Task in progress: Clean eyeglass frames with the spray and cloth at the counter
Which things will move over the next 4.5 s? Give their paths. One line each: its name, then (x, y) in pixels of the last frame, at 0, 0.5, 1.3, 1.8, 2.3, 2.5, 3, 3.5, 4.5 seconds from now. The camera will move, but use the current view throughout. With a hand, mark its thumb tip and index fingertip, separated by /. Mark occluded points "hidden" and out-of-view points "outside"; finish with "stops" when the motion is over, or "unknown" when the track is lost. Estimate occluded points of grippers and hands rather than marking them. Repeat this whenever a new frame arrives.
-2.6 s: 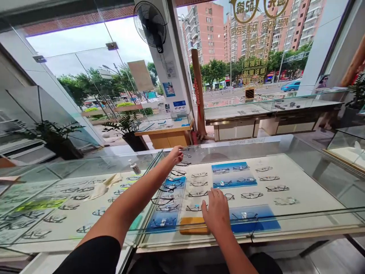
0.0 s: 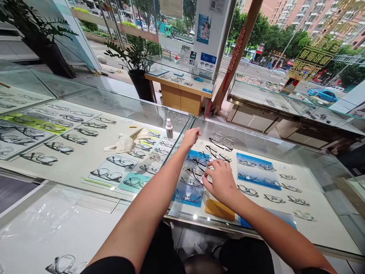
black thin-rimmed eyeglasses: (197, 177) (205, 168) (215, 170) (217, 172) stops
black thick-rimmed eyeglasses: (200, 164) (207, 161) (215, 162) stops
light wire-rimmed eyeglasses: (223, 139) (223, 139) (223, 139) (223, 139) (223, 139) (223, 139) (221, 138) (219, 132) (220, 135)
right hand: (204, 176)/(204, 179) (211, 169)/(211, 172) (218, 167)/(218, 169) (219, 162)/(219, 165) (220, 152)/(219, 155) (222, 150)/(222, 153) (228, 137)/(226, 138) (221, 132)/(224, 132) (225, 136)/(224, 138)

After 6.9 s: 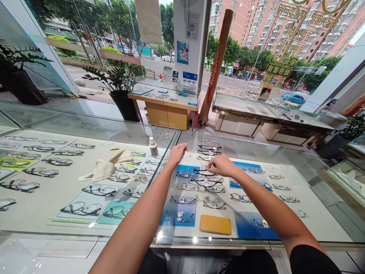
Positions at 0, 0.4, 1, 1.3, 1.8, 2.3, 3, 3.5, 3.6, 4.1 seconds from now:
black thin-rimmed eyeglasses: (207, 183) (207, 183) (211, 167) (225, 153) (231, 157) (232, 158) (234, 158) (235, 158) (235, 158) (249, 152)
black thick-rimmed eyeglasses: (205, 173) (207, 166) (213, 166) stops
right hand: (210, 169)/(209, 172) (209, 168)/(210, 168) (216, 167)/(216, 170) (234, 155)/(229, 155) (234, 157)/(229, 154) (233, 158)/(229, 158) (235, 156)/(233, 159) (237, 157)/(237, 159) (242, 154)/(242, 156) (250, 151)/(249, 154)

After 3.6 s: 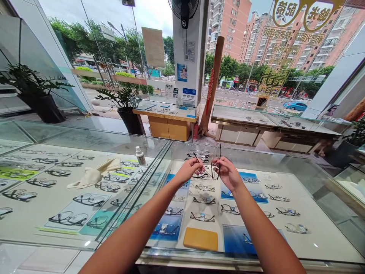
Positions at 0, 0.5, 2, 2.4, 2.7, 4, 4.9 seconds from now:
black thin-rimmed eyeglasses: (210, 164) (219, 158) (206, 165) (208, 167) (214, 165) (208, 168) (219, 162)
small spray bottle: (140, 156) (140, 156) (140, 156) (140, 156) (140, 156) (192, 164) (204, 173)
left hand: (205, 164)/(202, 166) (203, 160)/(197, 163) (197, 160)/(198, 159) (198, 161)/(201, 162) (163, 144)/(165, 144) (198, 157)/(195, 170) (212, 169)/(201, 177)
right hand: (219, 161)/(221, 163) (225, 158)/(225, 160) (204, 180)/(204, 184) (203, 182)/(203, 185) (206, 176)/(206, 177) (206, 170)/(205, 173) (218, 161)/(215, 163)

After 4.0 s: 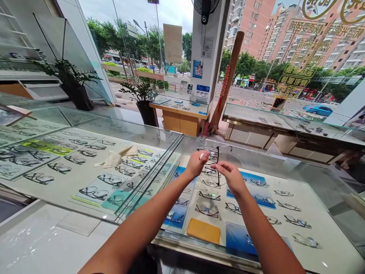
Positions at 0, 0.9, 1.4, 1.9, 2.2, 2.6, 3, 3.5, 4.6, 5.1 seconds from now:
black thin-rimmed eyeglasses: (217, 164) (229, 159) (231, 159) (233, 160) (233, 159) (232, 158) (231, 158) (233, 159) (228, 159) (223, 163)
small spray bottle: (202, 158) (213, 168) (180, 141) (176, 145) (171, 143) (176, 146) stops
beige cleaning cloth: (115, 158) (115, 158) (115, 158) (115, 158) (115, 158) (124, 154) (104, 170) (134, 149) (210, 163) (211, 165)
left hand: (208, 152)/(204, 164) (221, 166)/(210, 172) (184, 145)/(182, 143) (178, 151)/(177, 146) (172, 146)/(169, 138) (129, 156)/(127, 152) (131, 156)/(118, 160) (140, 128)/(147, 136) (211, 158)/(211, 156) (211, 157)/(210, 156)
right hand: (215, 165)/(214, 168) (228, 158)/(225, 159) (232, 157)/(228, 158) (232, 157)/(230, 157) (233, 157)/(230, 157) (232, 157)/(227, 157) (231, 157)/(226, 157) (231, 157)/(228, 157) (230, 158)/(227, 159) (224, 164)/(221, 166)

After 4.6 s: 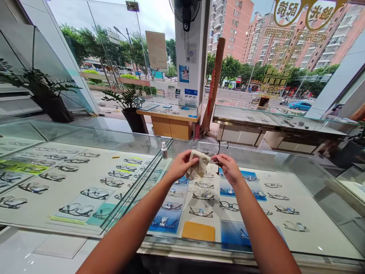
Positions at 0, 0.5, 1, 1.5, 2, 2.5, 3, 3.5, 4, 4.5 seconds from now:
black thin-rimmed eyeglasses: (216, 158) (211, 162) (206, 164) stops
left hand: (199, 159)/(199, 157) (198, 158)/(198, 157) (201, 161)/(193, 160) (201, 160)/(190, 168) (202, 159)/(200, 158) (198, 155)/(197, 155) (200, 157)/(195, 159) (200, 157)/(199, 151) (199, 155)/(201, 159) (200, 156)/(203, 162)
right hand: (217, 157)/(214, 158) (211, 163)/(209, 166) (206, 168)/(206, 173) (206, 168)/(207, 174) (205, 167)/(204, 172) stops

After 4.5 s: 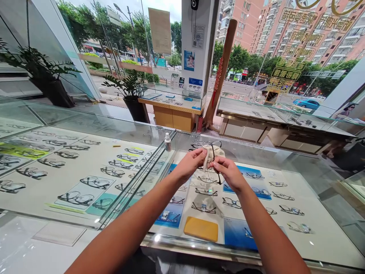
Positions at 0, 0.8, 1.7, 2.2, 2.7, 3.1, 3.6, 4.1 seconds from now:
black thin-rimmed eyeglasses: (213, 161) (212, 161) (211, 168) (210, 165) (213, 165) (212, 167) (207, 163) (208, 165)
beige cleaning cloth: (211, 155) (211, 155) (218, 162) (216, 159) (215, 158) (208, 163) (201, 159) (202, 160)
left hand: (209, 151)/(211, 158) (211, 158)/(213, 153) (210, 153)/(212, 156) (214, 158)/(212, 159) (209, 153)/(210, 155) (211, 155)/(216, 155) (207, 150)/(206, 153) (208, 151)/(207, 155)
right hand: (212, 163)/(210, 168) (213, 165)/(213, 170) (210, 168)/(208, 164) (216, 157)/(220, 151) (235, 150)/(238, 150) (217, 157)/(206, 163) (212, 163)/(212, 166) (208, 165)/(209, 171)

